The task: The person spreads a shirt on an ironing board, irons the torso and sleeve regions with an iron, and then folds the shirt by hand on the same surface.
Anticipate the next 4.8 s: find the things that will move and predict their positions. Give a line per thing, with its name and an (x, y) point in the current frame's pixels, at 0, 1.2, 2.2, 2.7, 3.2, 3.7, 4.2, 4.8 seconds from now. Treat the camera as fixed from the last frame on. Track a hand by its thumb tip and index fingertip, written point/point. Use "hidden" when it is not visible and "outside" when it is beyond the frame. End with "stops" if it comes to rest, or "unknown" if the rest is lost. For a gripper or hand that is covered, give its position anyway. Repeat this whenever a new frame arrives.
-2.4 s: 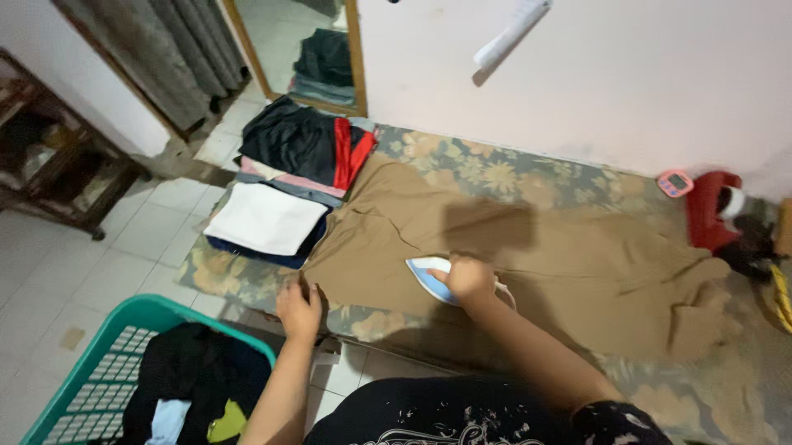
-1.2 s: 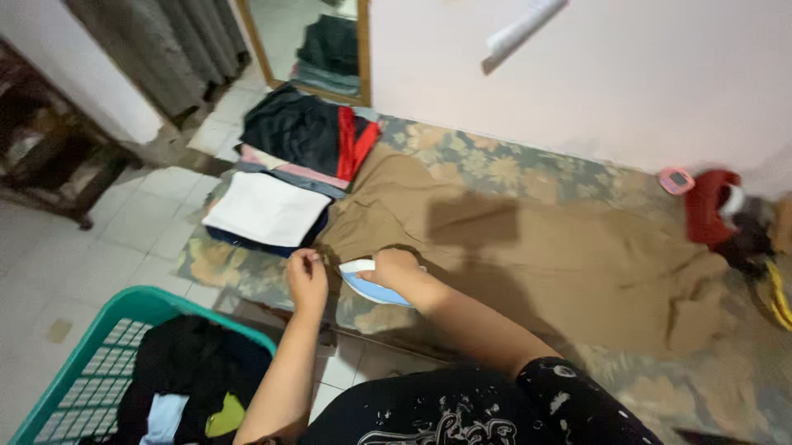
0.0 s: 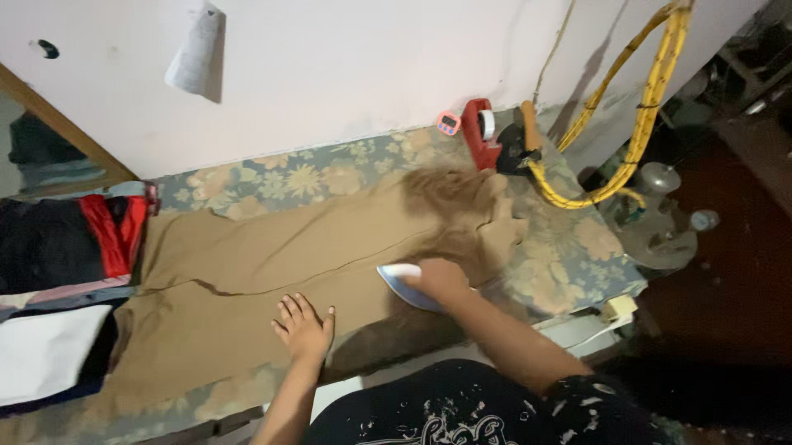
blue and white electric iron: (412, 286) (621, 238) stops
long tan shirt: (316, 272) (323, 270) (329, 269) (330, 265) stops
left hand: (331, 311)/(295, 294) (445, 294)/(446, 281) (447, 289)/(449, 279) (458, 292)/(465, 269) (482, 301)/(481, 272) (484, 304)/(480, 272) (483, 306)/(480, 274) (457, 300)/(444, 269)
right hand: (404, 280)/(422, 276) (526, 238)/(529, 242) (550, 209)/(550, 200) (517, 252)/(517, 268) (541, 246)/(543, 250) (548, 239)/(550, 239) (525, 243)/(524, 243) (534, 255)/(546, 231)

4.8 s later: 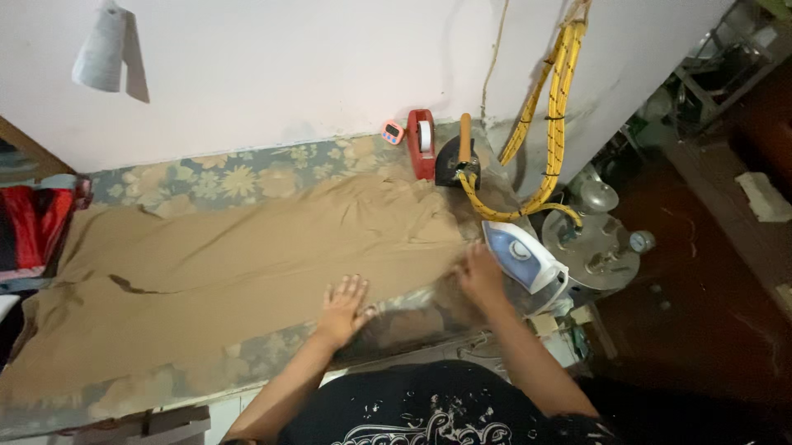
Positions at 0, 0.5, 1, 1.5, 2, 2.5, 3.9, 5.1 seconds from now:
blue and white electric iron: (523, 256) (519, 261) (420, 269) (386, 271) (303, 288) (143, 344) (459, 281) (532, 247)
left hand: (373, 313)/(364, 281) (320, 306)/(311, 281) (323, 305)/(312, 280) (282, 320)/(267, 295) (167, 352)/(139, 339) (73, 382)/(42, 369) (279, 316)/(270, 286) (335, 301)/(345, 290)
right hand: (457, 269)/(470, 244) (512, 229)/(528, 244) (410, 257)/(432, 255) (375, 258)/(402, 259) (295, 272)/(325, 265) (145, 338)/(186, 315) (459, 252)/(477, 256) (478, 265)/(488, 258)

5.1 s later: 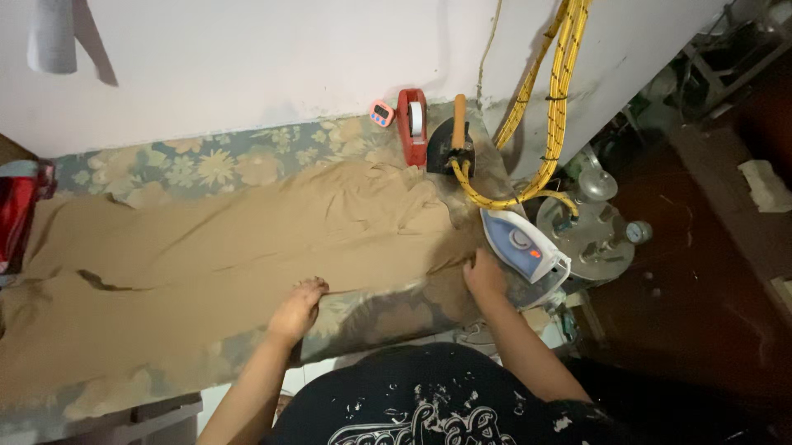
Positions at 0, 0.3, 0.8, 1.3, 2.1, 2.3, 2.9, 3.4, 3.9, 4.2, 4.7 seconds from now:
long tan shirt: (241, 266) (250, 261) (248, 265) (242, 260) (242, 260) (242, 260) (242, 260) (234, 239) (247, 241) (249, 243) (218, 248)
left hand: (316, 301)/(326, 289) (314, 304)/(312, 294) (315, 316)/(316, 301) (357, 286)/(348, 257) (306, 295)/(304, 269) (276, 300)/(270, 274) (80, 353)/(51, 338) (28, 315)/(79, 308) (29, 309)/(86, 302) (25, 313)/(86, 303) outside/(63, 307)
right hand: (468, 261)/(479, 253) (476, 258)/(482, 257) (482, 253)/(483, 253) (369, 285)/(364, 258) (330, 310)/(319, 282) (310, 341)/(291, 320) (191, 326)/(170, 303) (79, 279)/(87, 275) (117, 283)/(121, 269) (107, 276)/(114, 266) (115, 342)/(79, 345)

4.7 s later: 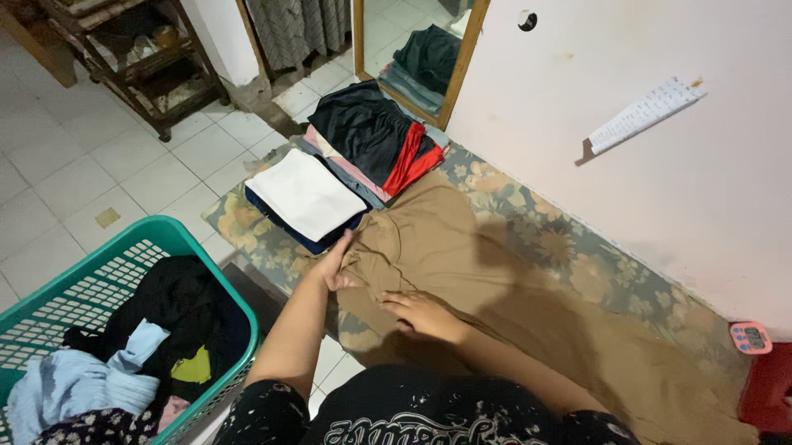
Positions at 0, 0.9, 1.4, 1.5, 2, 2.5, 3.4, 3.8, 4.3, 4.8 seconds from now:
long tan shirt: (526, 334) (521, 338) (524, 340) (526, 341) (519, 341) (518, 341) (518, 342) (512, 339) (500, 338) (500, 338)
left hand: (348, 230)/(374, 250) (332, 274)/(339, 276) (350, 252)/(356, 245) (354, 256)/(360, 253) (352, 259)/(356, 255) (366, 241)/(363, 232) (354, 261)/(349, 244) (356, 266)/(356, 257) (406, 291)/(396, 255) (497, 306)/(506, 277)
right hand: (400, 324)/(384, 305) (413, 316)/(411, 312) (394, 315)/(382, 304) (397, 314)/(392, 306) (406, 333)/(405, 326) (425, 307)/(422, 299) (417, 314)/(406, 299) (408, 331)/(404, 302) (516, 386)/(540, 362) outside/(691, 439)

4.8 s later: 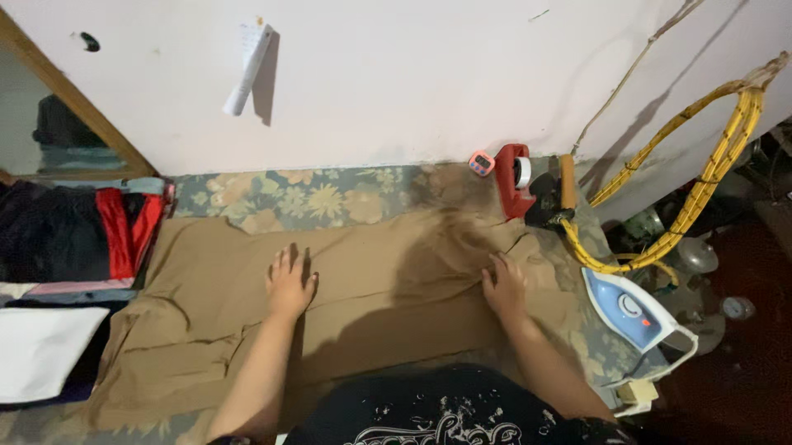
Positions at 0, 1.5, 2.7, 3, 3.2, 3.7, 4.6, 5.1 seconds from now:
long tan shirt: (340, 300) (334, 314) (334, 325) (323, 325) (342, 321) stops
left hand: (314, 278)/(302, 250) (216, 280)/(214, 272) (277, 320)/(262, 300) (318, 324)/(306, 299) (323, 321)/(299, 298) (325, 326)/(291, 303) (352, 342)/(355, 331) (343, 347)/(345, 334)
right hand: (484, 271)/(492, 254) (554, 247)/(554, 241) (516, 252)/(510, 238) (523, 245)/(518, 239) (530, 243)/(530, 243) (492, 289)/(504, 260) (445, 329)/(443, 324) (431, 330)/(436, 325)

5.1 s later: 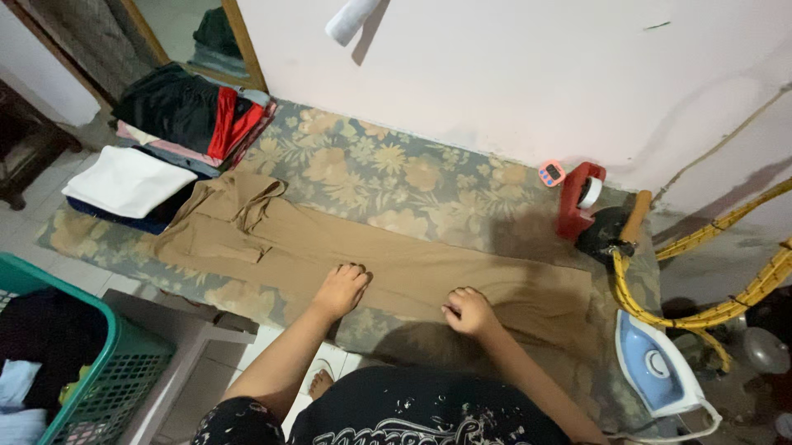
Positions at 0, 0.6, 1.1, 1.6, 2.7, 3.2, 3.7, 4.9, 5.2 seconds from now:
left hand: (363, 288)/(369, 278) (377, 237)/(377, 225) (345, 222)/(342, 212) (293, 211)/(285, 200) (460, 310)/(467, 297) (464, 313)/(471, 299) (456, 318)/(459, 315) (427, 244)/(427, 237) (435, 244)/(432, 237)
right hand: (446, 310)/(453, 308) (455, 246)/(467, 245) (432, 263)/(450, 239) (476, 306)/(488, 287) (583, 277)/(583, 277) (591, 270)/(591, 268) (589, 272)/(592, 273) (507, 319)/(504, 314) (572, 338)/(567, 319)

